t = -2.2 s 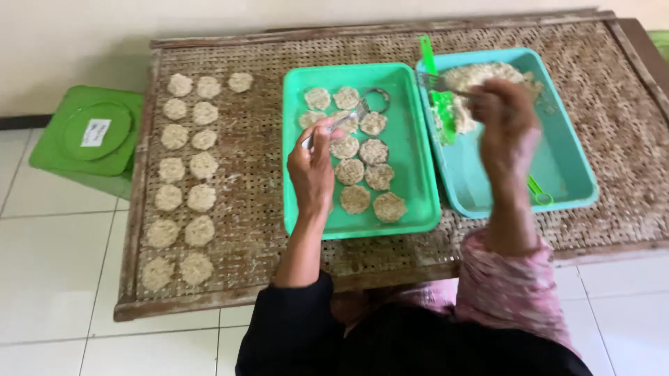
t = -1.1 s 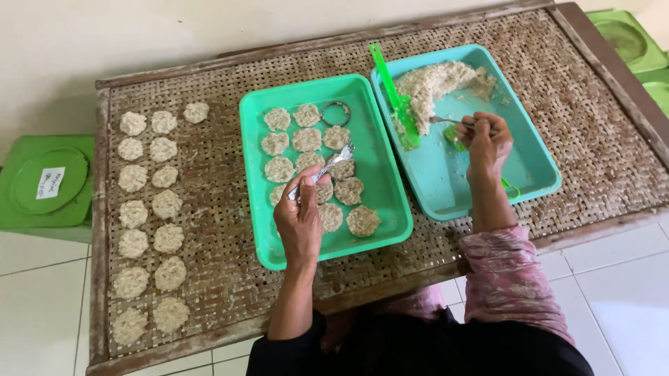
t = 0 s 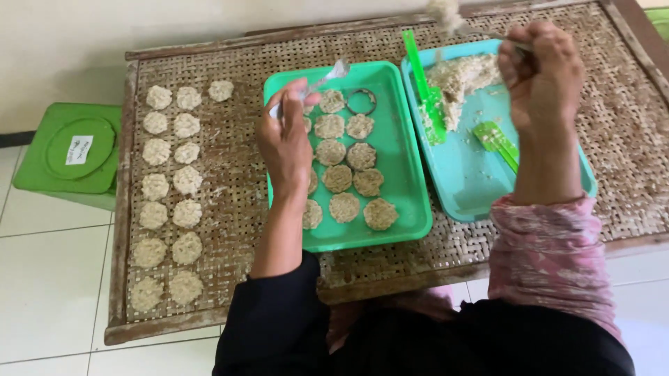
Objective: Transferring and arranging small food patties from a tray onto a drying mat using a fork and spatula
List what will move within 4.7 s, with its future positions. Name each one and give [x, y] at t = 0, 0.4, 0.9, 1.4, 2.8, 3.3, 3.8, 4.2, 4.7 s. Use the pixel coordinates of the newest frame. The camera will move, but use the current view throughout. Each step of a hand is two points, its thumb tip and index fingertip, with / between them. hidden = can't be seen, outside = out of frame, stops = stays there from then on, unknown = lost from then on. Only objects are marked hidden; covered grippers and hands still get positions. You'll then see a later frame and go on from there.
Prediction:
metal fork: [314, 87] [338, 97] [341, 105] [341, 106] [332, 103] [320, 111] [326, 113] stops
metal fork: [493, 35] [388, 88] [388, 86] [382, 86] [392, 89] [385, 91] [388, 89] [387, 93] [385, 96]
small rice patty: [444, 13] [364, 101] [359, 108] stops
left hand: [294, 93]/[303, 78] [328, 96]/[334, 87] [327, 106]/[334, 99] [332, 106]/[340, 98] [322, 104]/[327, 97] [307, 113]/[315, 105] [314, 116]/[321, 108] stops
right hand: [540, 32]/[535, 34] [399, 78]/[395, 75] [394, 77]/[389, 76] [388, 76]/[384, 72] [403, 80]/[396, 81] [398, 81]/[392, 80] [404, 78]/[398, 76] [400, 83]/[394, 83] [402, 84]/[395, 84]

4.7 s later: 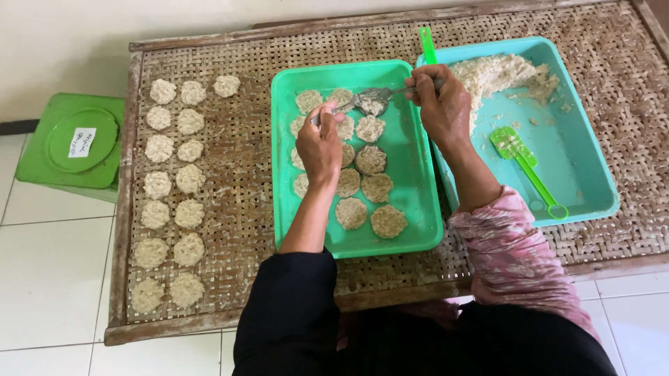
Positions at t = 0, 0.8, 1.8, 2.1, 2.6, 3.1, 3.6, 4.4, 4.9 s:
metal fork: [402, 91] [474, 35] [478, 38] [473, 44] [457, 64] [413, 83] [409, 85] [414, 91] [404, 96]
left hand: [327, 112]/[334, 103] [329, 106]/[335, 96] [326, 109]/[332, 98] [325, 109]/[333, 101] [328, 109]/[334, 98] [325, 110]/[332, 101] [339, 105]/[346, 97] [322, 105]/[329, 93] [326, 109]/[332, 100]
right hand: [422, 79]/[415, 78] [500, 29]/[499, 23] [504, 26]/[500, 23] [509, 27]/[503, 24] [488, 43]/[479, 49] [428, 70]/[421, 70] [423, 71]/[417, 71] [428, 76]/[421, 77] [419, 81]/[412, 82]

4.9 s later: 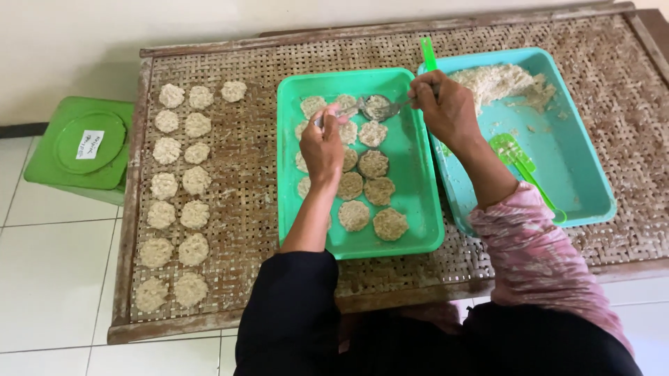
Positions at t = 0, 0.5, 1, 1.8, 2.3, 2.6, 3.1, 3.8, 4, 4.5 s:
metal fork: [341, 112] [335, 107] [335, 107] [350, 113] [354, 112] [355, 112] [355, 109] [336, 109] [344, 111] [355, 117]
metal fork: [408, 102] [410, 89] [404, 90] [417, 87] [412, 92] [411, 93] [411, 92] [408, 96] [416, 95] [420, 93]
left hand: [331, 114]/[337, 105] [320, 112]/[328, 102] [320, 113]/[328, 104] [340, 112]/[348, 105] [343, 112]/[350, 104] [342, 113]/[350, 105] [344, 111]/[353, 103] [322, 111]/[329, 101] [333, 114]/[337, 103] [342, 118]/[349, 110]
right hand: [422, 88]/[415, 89] [426, 74]/[419, 76] [420, 73]/[413, 76] [435, 73]/[428, 74] [425, 78]/[420, 75] [426, 80]/[420, 81] [425, 80]/[419, 79] [421, 80]/[413, 82] [435, 77]/[427, 80] [436, 79]/[428, 81]

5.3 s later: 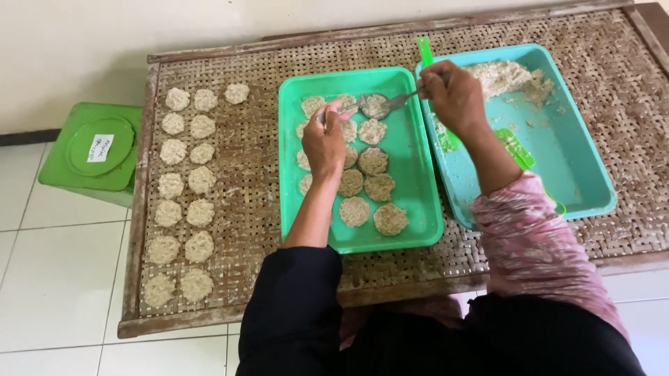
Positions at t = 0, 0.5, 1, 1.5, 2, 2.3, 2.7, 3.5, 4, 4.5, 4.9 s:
metal fork: [346, 109] [343, 109] [342, 112] [315, 182] [327, 201] [326, 200] [330, 199] [328, 196] [327, 195] [328, 195] [351, 203]
metal fork: [417, 92] [415, 83] [424, 77] [432, 156] [427, 178] [425, 168] [431, 146] [436, 145] [441, 169] [427, 184] [421, 174]
left hand: [332, 112]/[339, 101] [332, 112]/[337, 102] [328, 114]/[337, 104] [305, 191]/[312, 172] [317, 209]/[325, 194] [317, 206]/[326, 192] [319, 206]/[328, 192] [315, 206]/[322, 193] [316, 204]/[322, 191] [318, 205]/[324, 190] [343, 208]/[351, 193]
right hand: [430, 79]/[424, 79] [430, 70]/[425, 69] [440, 67]/[435, 62] [455, 147]/[447, 145] [452, 175]/[442, 173] [453, 167]/[443, 162] [459, 133]/[450, 133] [466, 129]/[457, 130] [462, 153]/[453, 158] [457, 181]/[447, 178] [446, 213]/[441, 195]

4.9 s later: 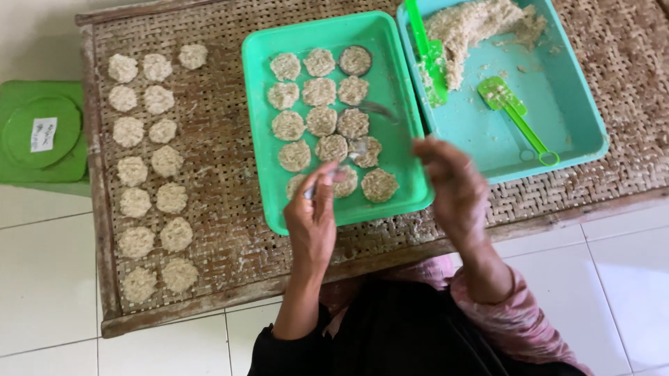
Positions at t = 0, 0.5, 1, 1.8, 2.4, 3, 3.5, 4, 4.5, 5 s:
metal fork: [337, 169] [314, 182] [314, 166] [301, 169] [299, 170] [306, 175] [308, 169] [330, 126] [338, 118] [338, 118]
metal fork: [410, 131] [416, 129] [424, 138] [371, 110] [378, 131] [391, 121] [410, 113] [422, 145] [423, 142] [424, 133]
left hand: [328, 176]/[335, 159] [302, 188]/[310, 174] [309, 171]/[313, 155] [295, 179]/[297, 162] [296, 177]/[300, 163] [302, 183]/[304, 166] [304, 184]/[300, 166] [326, 136]/[330, 123] [332, 126]/[338, 113] [328, 128]/[335, 117]
right hand: [438, 171]/[433, 152] [443, 122]/[438, 123] [449, 137]/[440, 128] [371, 132]/[357, 105] [400, 125]/[384, 113] [415, 105]/[404, 94] [432, 99]/[425, 99] [446, 140]/[437, 138] [450, 140]/[440, 133] [457, 126]/[446, 123]

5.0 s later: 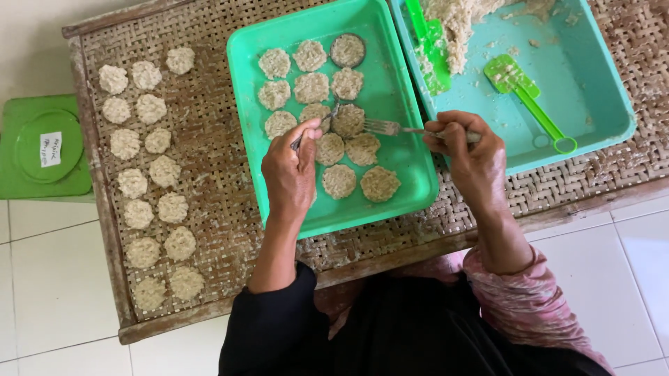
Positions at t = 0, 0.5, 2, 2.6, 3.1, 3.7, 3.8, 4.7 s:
metal fork: [321, 122] [314, 59] [273, 64] [292, 167] [285, 174] [299, 175] [294, 177] [278, 171]
metal fork: [418, 131] [407, 73] [382, 29] [549, 81] outside outside outside [440, 151]
metal ring mold: [348, 50] [348, 50] [331, 2] [487, 58] [616, 38] [597, 105] [592, 109] [592, 109]
left hand: [311, 134]/[319, 121] [311, 63]/[311, 49] [266, 87]/[263, 60] [273, 193]/[277, 170] [265, 199]/[269, 179] [282, 197]/[282, 171] [278, 195]/[277, 170] [272, 173]/[273, 138]
right hand: [453, 123]/[441, 118] [415, 68]/[411, 67] [420, 34]/[409, 33] [596, 89]/[583, 86] outside outside outside [496, 153]/[475, 156]

